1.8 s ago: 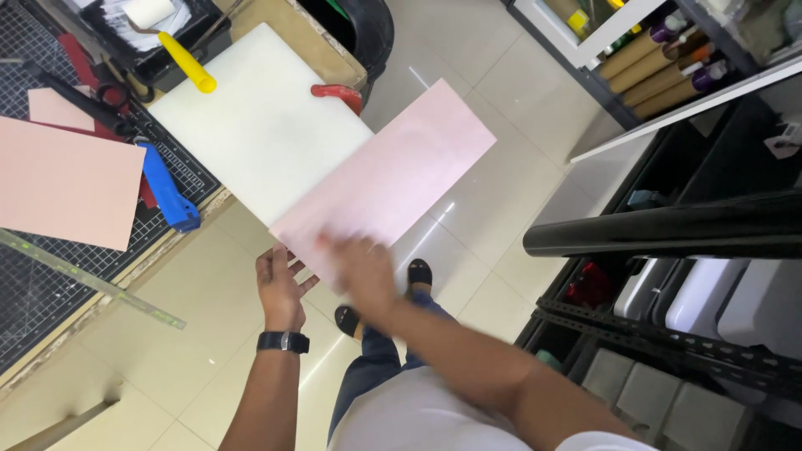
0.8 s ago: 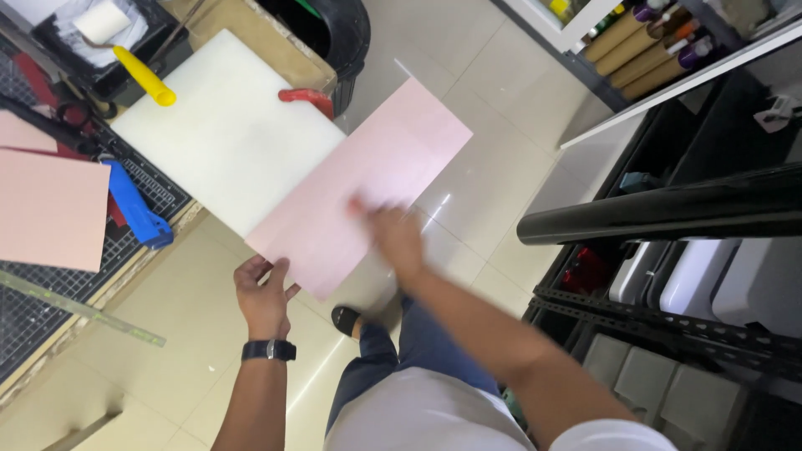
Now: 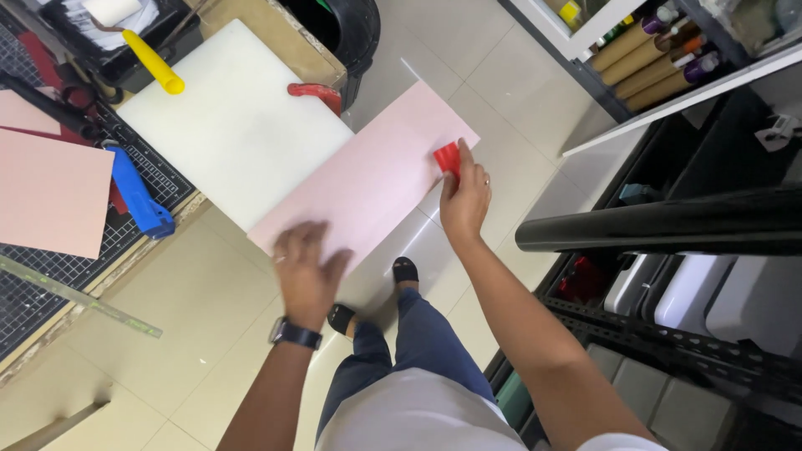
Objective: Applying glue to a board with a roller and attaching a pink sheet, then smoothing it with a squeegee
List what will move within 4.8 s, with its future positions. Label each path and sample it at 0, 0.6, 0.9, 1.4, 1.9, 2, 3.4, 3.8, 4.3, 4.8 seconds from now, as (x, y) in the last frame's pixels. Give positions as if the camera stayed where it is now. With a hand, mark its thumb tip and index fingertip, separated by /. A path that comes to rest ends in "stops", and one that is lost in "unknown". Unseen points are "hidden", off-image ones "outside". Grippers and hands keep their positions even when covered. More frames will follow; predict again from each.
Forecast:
small red squeegee: (447, 158) (432, 153) (378, 205) (417, 174) (315, 261) (317, 261) (381, 172) (378, 153) (317, 246) (285, 263)
left hand: (345, 252)/(317, 225) (353, 247)/(340, 217) (352, 250)/(337, 222) (352, 251)/(334, 221) (331, 268)/(259, 259) (334, 269)/(258, 265) (335, 275)/(274, 264) stops
right hand: (450, 175)/(463, 147) (434, 178)/(428, 152) (400, 217)/(385, 195) (410, 204)/(411, 190) (340, 266)/(326, 249) (348, 265)/(335, 251) (385, 209)/(382, 190) (377, 189)/(378, 170) (339, 232)/(321, 230) (301, 248)/(281, 254)

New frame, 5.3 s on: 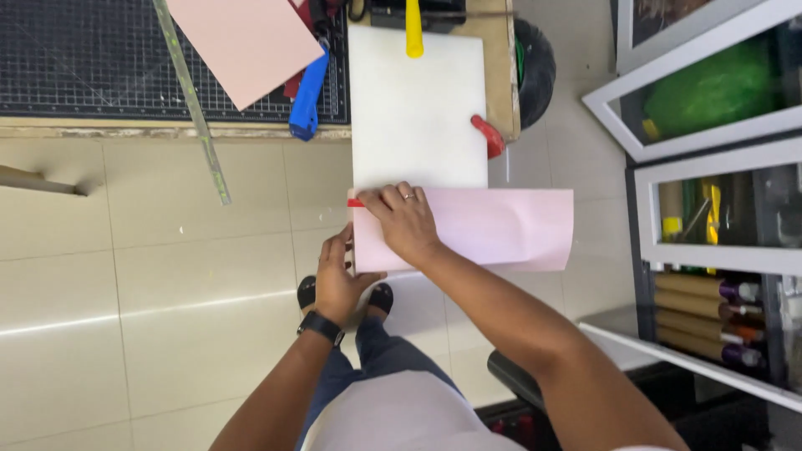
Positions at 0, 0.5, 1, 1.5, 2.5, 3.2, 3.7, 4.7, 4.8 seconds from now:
small red squeegee: (357, 203) (397, 224) (426, 236) (434, 190) (366, 197) (461, 199) (370, 211) (472, 253) (360, 257)
right hand: (374, 213)/(363, 205) (417, 235)/(406, 225) (442, 232)/(431, 226) (450, 202)/(443, 192) (389, 206)/(373, 189) (449, 221)/(454, 202) (387, 228)/(392, 203) (457, 275)/(455, 258) (360, 275)/(366, 253)

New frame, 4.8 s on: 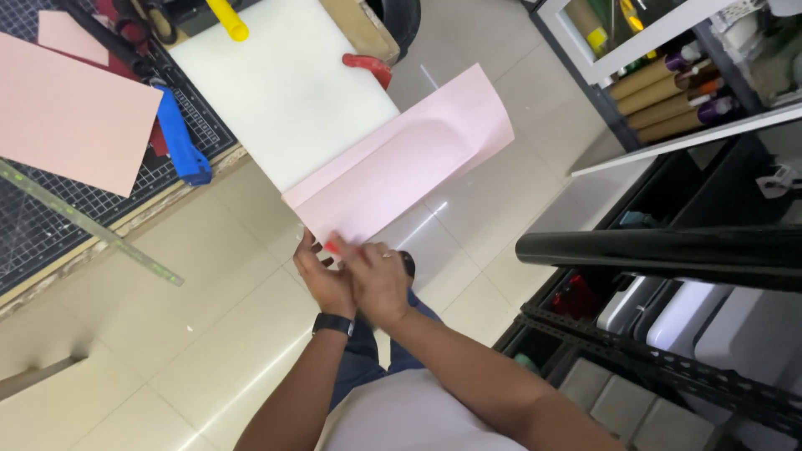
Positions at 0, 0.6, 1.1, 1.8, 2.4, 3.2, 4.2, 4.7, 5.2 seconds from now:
small red squeegee: (332, 247) (439, 167) (490, 138) (425, 184) (362, 241) (432, 175) (408, 175) (381, 188) (328, 240)
right hand: (343, 261)/(333, 240) (436, 182)/(444, 169) (486, 159)/(489, 134) (441, 200)/(435, 173) (388, 242)/(369, 217) (436, 202)/(430, 174) (423, 196)/(414, 167) (393, 214)/(380, 185) (356, 251)/(341, 234)

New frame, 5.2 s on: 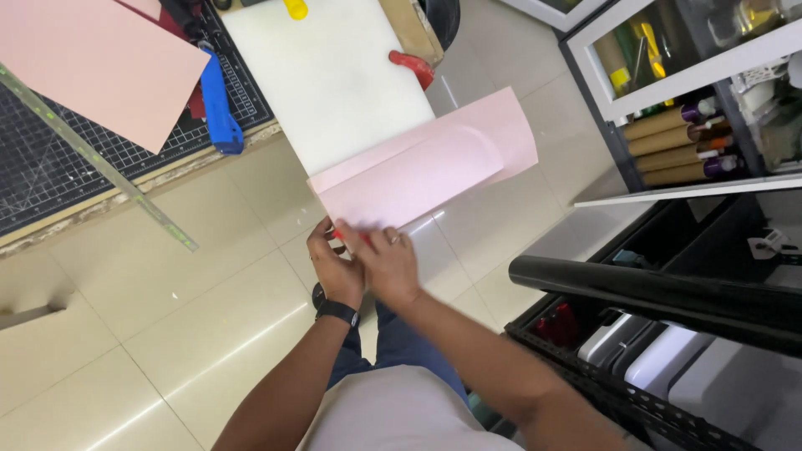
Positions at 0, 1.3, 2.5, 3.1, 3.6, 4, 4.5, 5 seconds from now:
small red squeegee: (345, 234) (341, 207) (331, 226) (448, 141) (486, 137) (493, 159) (493, 169) (531, 168)
right hand: (370, 250)/(359, 231) (363, 208)/(347, 201) (354, 230)/(343, 224) (448, 173)/(447, 147) (470, 170)/(472, 162) (483, 181)/(493, 154) (496, 194)/(501, 164) (529, 185)/(549, 161)

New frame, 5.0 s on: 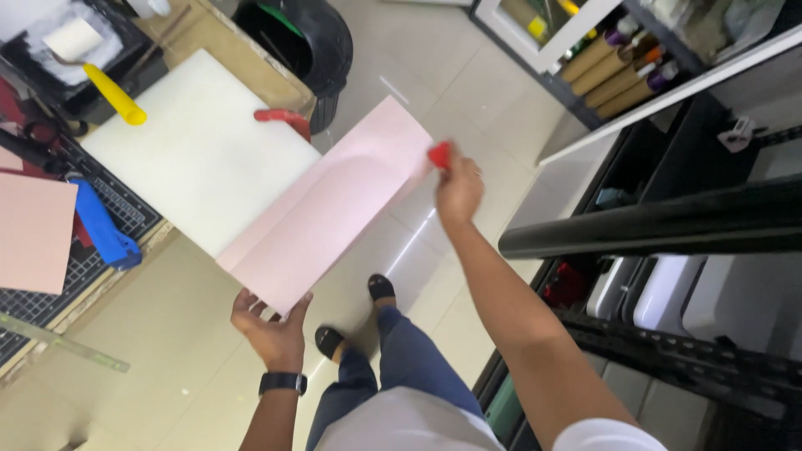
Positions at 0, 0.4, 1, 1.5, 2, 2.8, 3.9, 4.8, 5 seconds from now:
pink sheet-covered board: (326, 207) (330, 199) (298, 244) (295, 234) (299, 241) (303, 238) (292, 238) (300, 243) (298, 241)
small red squeegee: (439, 155) (397, 211) (378, 250) (361, 207) (349, 199) (333, 214) (327, 247) (303, 182) (356, 221)
left hand: (308, 296)/(247, 290) (317, 284)/(311, 254) (365, 205)/(365, 178) (344, 185)/(334, 152) (345, 259)/(315, 220) (341, 257)/(315, 230) (329, 252)/(266, 240) (336, 255)/(305, 234) (336, 254)/(307, 233)
right hand: (444, 172)/(451, 143) (404, 225)/(401, 186) (382, 258)/(384, 229) (376, 203)/(364, 200) (360, 191)/(349, 191) (340, 204)/(329, 205) (330, 231)/(318, 235) (325, 180)/(313, 179) (363, 206)/(348, 204)

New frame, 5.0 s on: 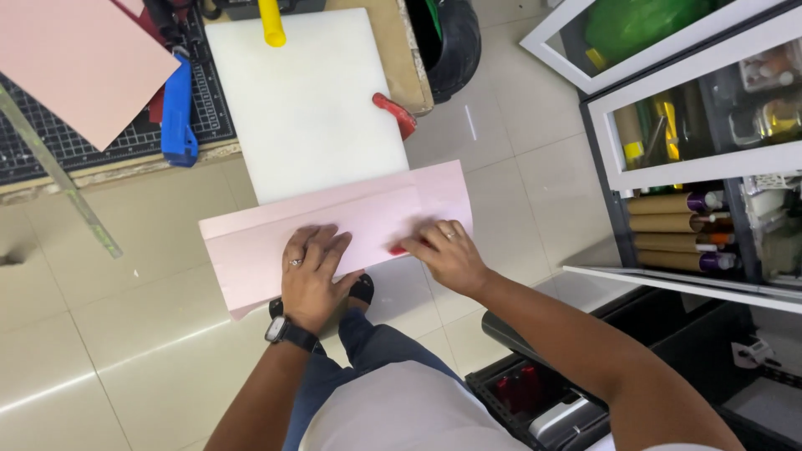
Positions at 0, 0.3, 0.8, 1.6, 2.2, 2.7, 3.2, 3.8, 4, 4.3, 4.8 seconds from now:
small red squeegee: (399, 249) (399, 205) (452, 175) (421, 220) (408, 215) (393, 183) (349, 192) (284, 195) (402, 202) (301, 214) (410, 233)
left hand: (363, 269)/(350, 236) (363, 269)/(350, 237) (408, 230)/(422, 215) (428, 191)/(422, 204) (387, 244)/(385, 216) (358, 272)/(357, 247) (355, 268)/(351, 244) (355, 272)/(348, 245) (339, 278)/(333, 250) (323, 282)/(293, 236) (324, 279)/(310, 228)
right hand: (413, 240)/(401, 230) (414, 221)/(405, 211) (451, 186)/(450, 164) (437, 224)/(429, 218) (425, 215)/(415, 209) (409, 185)/(398, 176) (367, 196)/(354, 187) (308, 205)/(288, 181) (410, 224)/(410, 192) (325, 238)/(314, 203) (404, 255)/(405, 227)

